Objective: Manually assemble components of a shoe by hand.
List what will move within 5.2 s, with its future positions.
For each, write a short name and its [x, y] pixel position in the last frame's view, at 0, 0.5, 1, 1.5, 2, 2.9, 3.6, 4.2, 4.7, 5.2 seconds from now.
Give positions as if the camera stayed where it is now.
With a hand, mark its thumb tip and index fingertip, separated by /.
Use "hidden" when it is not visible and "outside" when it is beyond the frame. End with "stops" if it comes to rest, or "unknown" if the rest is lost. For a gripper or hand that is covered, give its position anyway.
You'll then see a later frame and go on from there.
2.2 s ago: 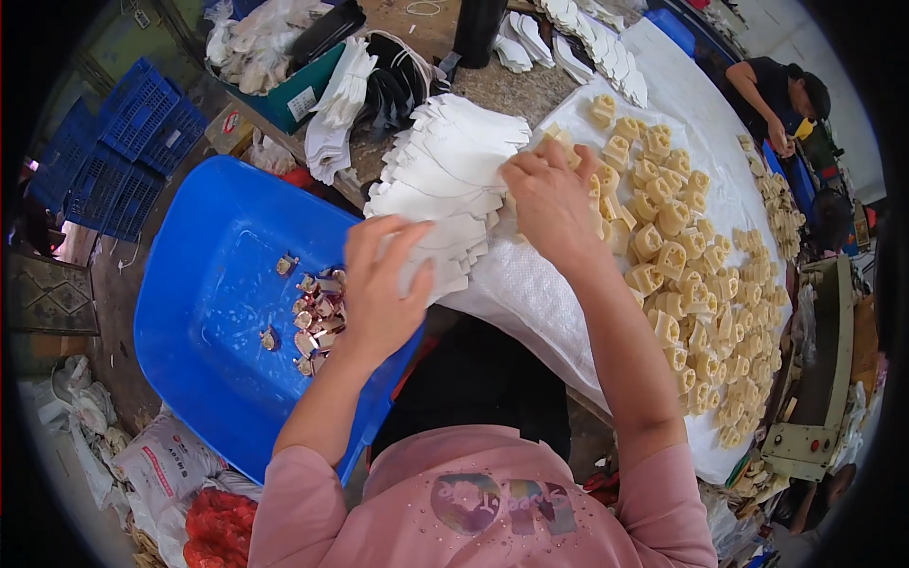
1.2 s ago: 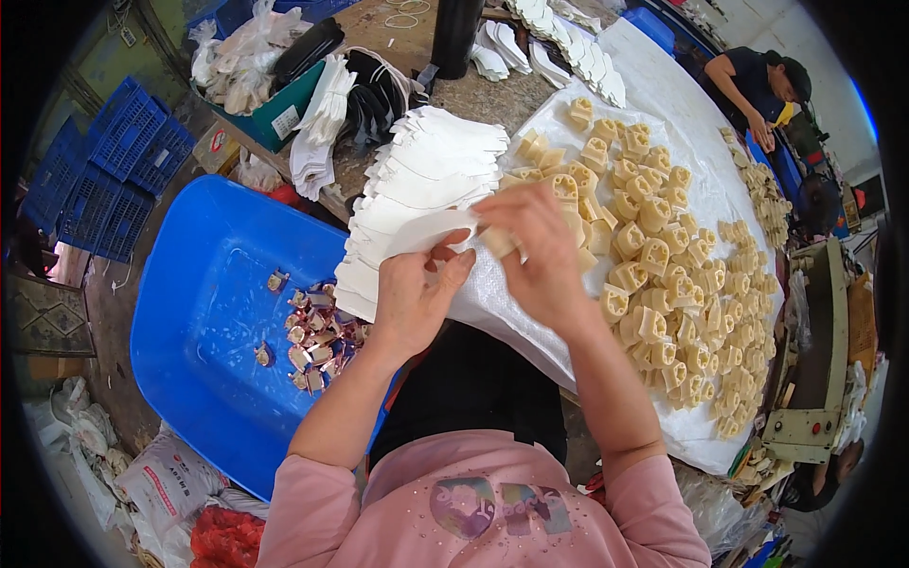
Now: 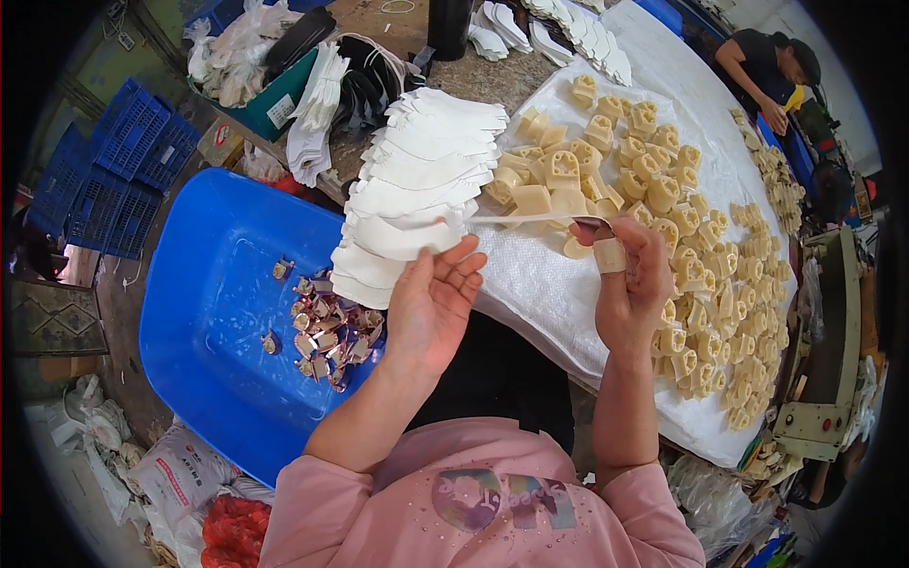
curved heel wrap strip, white with metallic pink face: [547, 219] [503, 287] [480, 287] [470, 280] [530, 302] [524, 308] [530, 330] [511, 319] [569, 330] [552, 330]
beige plastic heel block: hidden hidden [581, 249] [560, 278] [556, 335] [538, 314] [539, 339] [522, 318] [549, 350] [547, 336]
left hand: [431, 251]/[451, 232] [488, 295]/[532, 285] [474, 283]/[491, 267] [457, 278]/[481, 263] [519, 312]/[547, 296] [507, 314]/[513, 299] [527, 334]/[528, 318] [508, 332]/[519, 330] [534, 358]/[542, 356] [531, 342]/[538, 343]
right hand: [598, 240]/[605, 226] [562, 309]/[562, 288] [583, 262]/[582, 247] [565, 294]/[567, 271] [558, 336]/[583, 326] [550, 343]/[555, 327] [538, 351]/[543, 337] [527, 353]/[539, 327] [591, 339]/[571, 326] [564, 348]/[551, 330]

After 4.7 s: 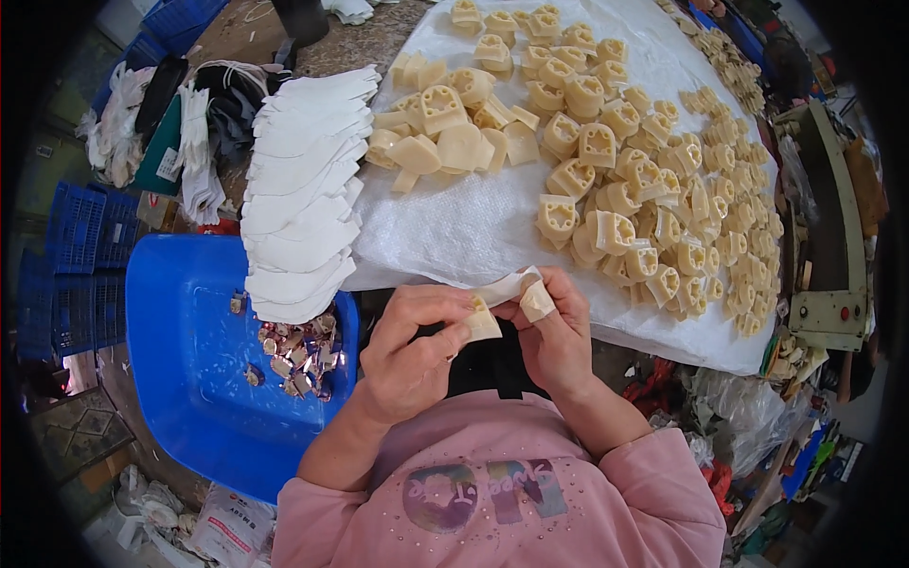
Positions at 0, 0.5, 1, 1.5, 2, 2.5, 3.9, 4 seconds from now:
curved heel wrap strip, white with metallic pink face: [500, 288] [482, 293] [490, 323] [476, 288] [475, 303] [477, 302] [447, 300] [444, 299]
beige plastic heel block: [479, 319] [478, 301] [486, 325] [486, 304] [491, 315] [496, 304] [465, 301] [464, 299]
left hand: [467, 331]/[466, 331] [463, 312]/[466, 314] [475, 330]/[470, 338] [481, 299]/[470, 290] [484, 307]/[466, 296] [461, 319]/[464, 249] [426, 292]/[447, 235] [419, 293]/[446, 233]
right hand: [532, 291]/[505, 281] [501, 310]/[484, 292] [494, 325]/[474, 288] [492, 298]/[488, 282] [492, 309]/[495, 292] [498, 320]/[506, 253] [483, 300]/[456, 262] [487, 296]/[458, 260]

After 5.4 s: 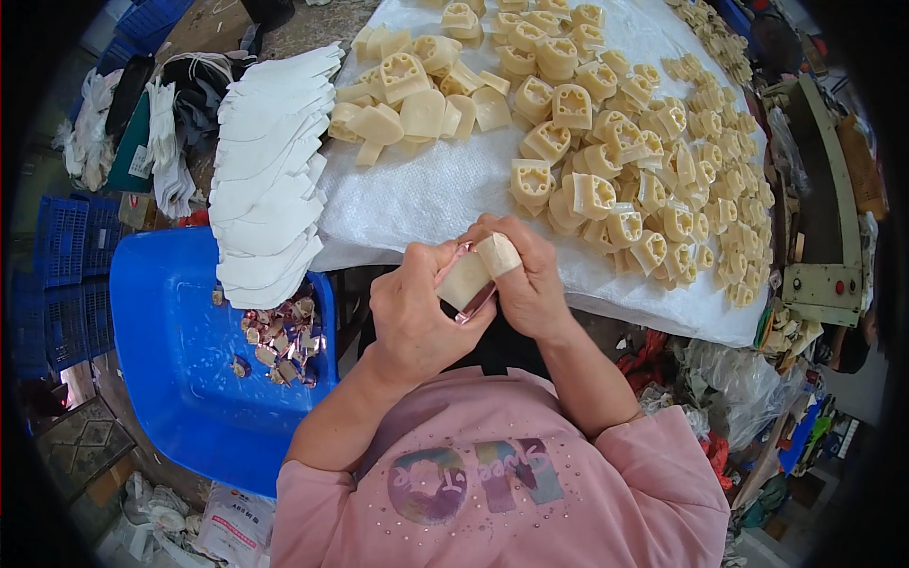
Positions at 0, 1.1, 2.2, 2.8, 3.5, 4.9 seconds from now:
curved heel wrap strip, white with metallic pink face: [469, 291] [306, 317] hidden hidden hidden hidden
beige plastic heel block: [463, 281] [298, 328] hidden hidden hidden hidden
curved heel wrap strip, white with metallic pink face: hidden hidden [356, 239] [361, 236] [379, 179] [392, 148]
left hand: [490, 284]/[456, 253] [311, 330]/[276, 308] [343, 235]/[370, 209] [354, 235]/[380, 212] [351, 176]/[396, 146] [389, 152]/[415, 121]
right hand: [479, 252]/[460, 250] [377, 230]/[344, 200] [456, 132]/[439, 92] [472, 165]/[460, 148] [461, 190]/[456, 149] [480, 223]/[438, 190]

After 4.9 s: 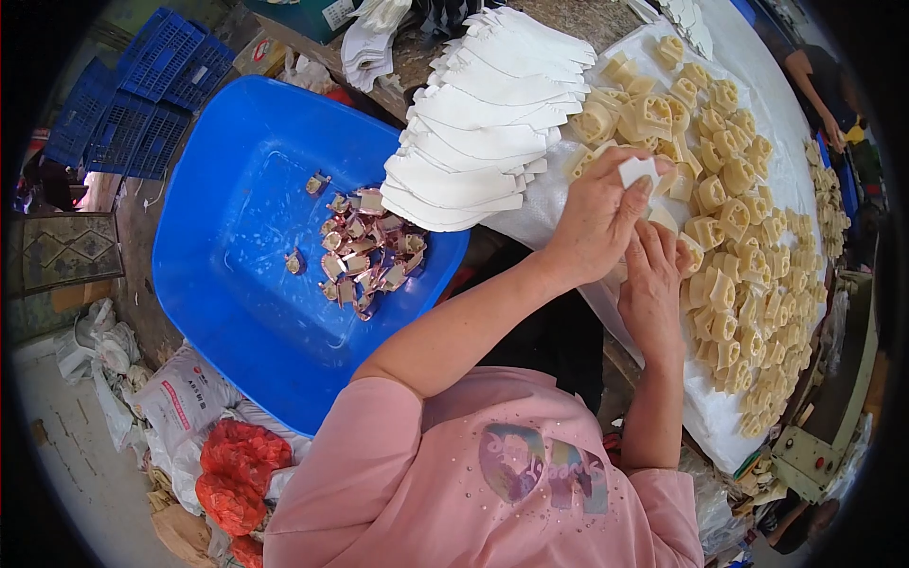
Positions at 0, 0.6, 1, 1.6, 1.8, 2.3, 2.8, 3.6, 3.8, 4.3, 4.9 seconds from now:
curved heel wrap strip, white with metallic pink face: [639, 175] [586, 239] [606, 250] [602, 255] [607, 256] [606, 265] [615, 295] [628, 245] [644, 285] [631, 292] [618, 308]
beige plastic heel block: [682, 253] [636, 292] [633, 297] [627, 281] [628, 281] [617, 269] [623, 305] [596, 259] [624, 300] [624, 297] [611, 312]
left hand: [649, 180]/[658, 165] [577, 228]/[601, 223] [598, 255]/[630, 252] [604, 269]/[615, 255] [595, 261]/[600, 242] [600, 277]/[618, 258] [621, 301]/[619, 287] [579, 271]/[591, 274] [607, 303]/[616, 304] [602, 305]/[619, 301] [602, 309]/[604, 316]
right hand: [635, 265]/[623, 221] [629, 297]/[671, 282] [622, 294]/[664, 289] [627, 287]/[650, 278] [636, 300]/[653, 289] [621, 298]/[630, 289] [619, 314]/[629, 301] [628, 313]/[639, 299] [649, 304]/[638, 284] [642, 307]/[630, 289] [617, 314]/[614, 275]

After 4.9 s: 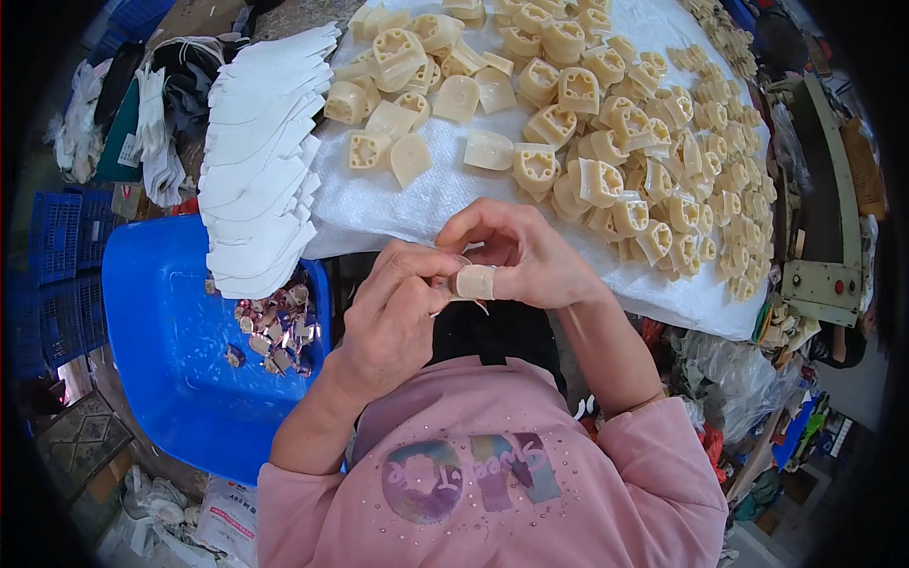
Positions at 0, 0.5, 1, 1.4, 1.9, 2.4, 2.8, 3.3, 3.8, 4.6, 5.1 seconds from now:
curved heel wrap strip, white with metallic pink face: [457, 277] [434, 255] [452, 261] [446, 261] [433, 260] [441, 271] [425, 259] [436, 280] [450, 278] [437, 255] [453, 291]
beige plastic heel block: [452, 285] [458, 265] [469, 273] [471, 252] [443, 283] [455, 286] [435, 267] [453, 284] [463, 282] [447, 256] [460, 274]
left hand: [444, 285]/[437, 298] [441, 265]/[430, 243] [447, 260]/[440, 254] [441, 303]/[442, 258] [423, 270]/[427, 207] [430, 285]/[430, 212] [427, 262]/[406, 201] [461, 307]/[445, 225] [467, 303]/[452, 208] [490, 316]/[413, 187] [457, 295]/[452, 235]
right hand: [457, 286]/[438, 242] [470, 265]/[455, 233] [469, 256]/[479, 247] [475, 277]/[469, 198] [445, 285]/[440, 232] [445, 269]/[422, 264] [448, 277]/[418, 237] [452, 249]/[439, 242] [460, 259]/[452, 252] [448, 258]/[448, 235] [474, 248]/[476, 249]

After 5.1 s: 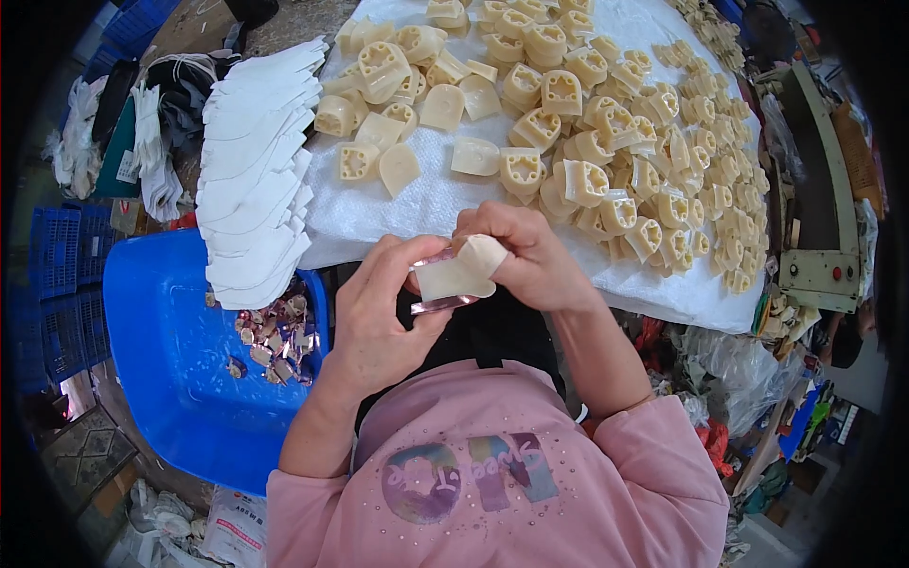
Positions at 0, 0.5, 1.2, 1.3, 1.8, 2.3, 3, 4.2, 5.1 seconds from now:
curved heel wrap strip, white with metallic pink face: [443, 295] [456, 277] [437, 243] [437, 253] [412, 270] [269, 338] hidden hidden hidden
beige plastic heel block: [449, 278] [454, 275] [430, 259] [424, 263] [412, 280] [268, 342] hidden hidden hidden
curved heel wrap strip, white with metallic pink face: hidden hidden hidden hidden hidden hidden [269, 166] [339, 237] [381, 254]
beige plastic heel block: [474, 156] [474, 156] [474, 156] [474, 156] [474, 156] [474, 156] hidden [471, 163] [432, 283]
left hand: [448, 300]/[439, 241] [474, 279]/[433, 256] [456, 271]/[411, 245] [448, 281]/[412, 250] [415, 302]/[404, 296] [276, 333]/[268, 320] [287, 216]/[272, 185] [331, 246]/[345, 213] [369, 273]/[407, 265]
right hand: [462, 253]/[464, 253] [473, 240]/[450, 241] [472, 240]/[438, 220] [465, 261]/[432, 221] [405, 287]/[422, 256] [321, 203]/[300, 176] [311, 118]/[289, 115] [493, 166]/[474, 135] [441, 272]/[444, 260]

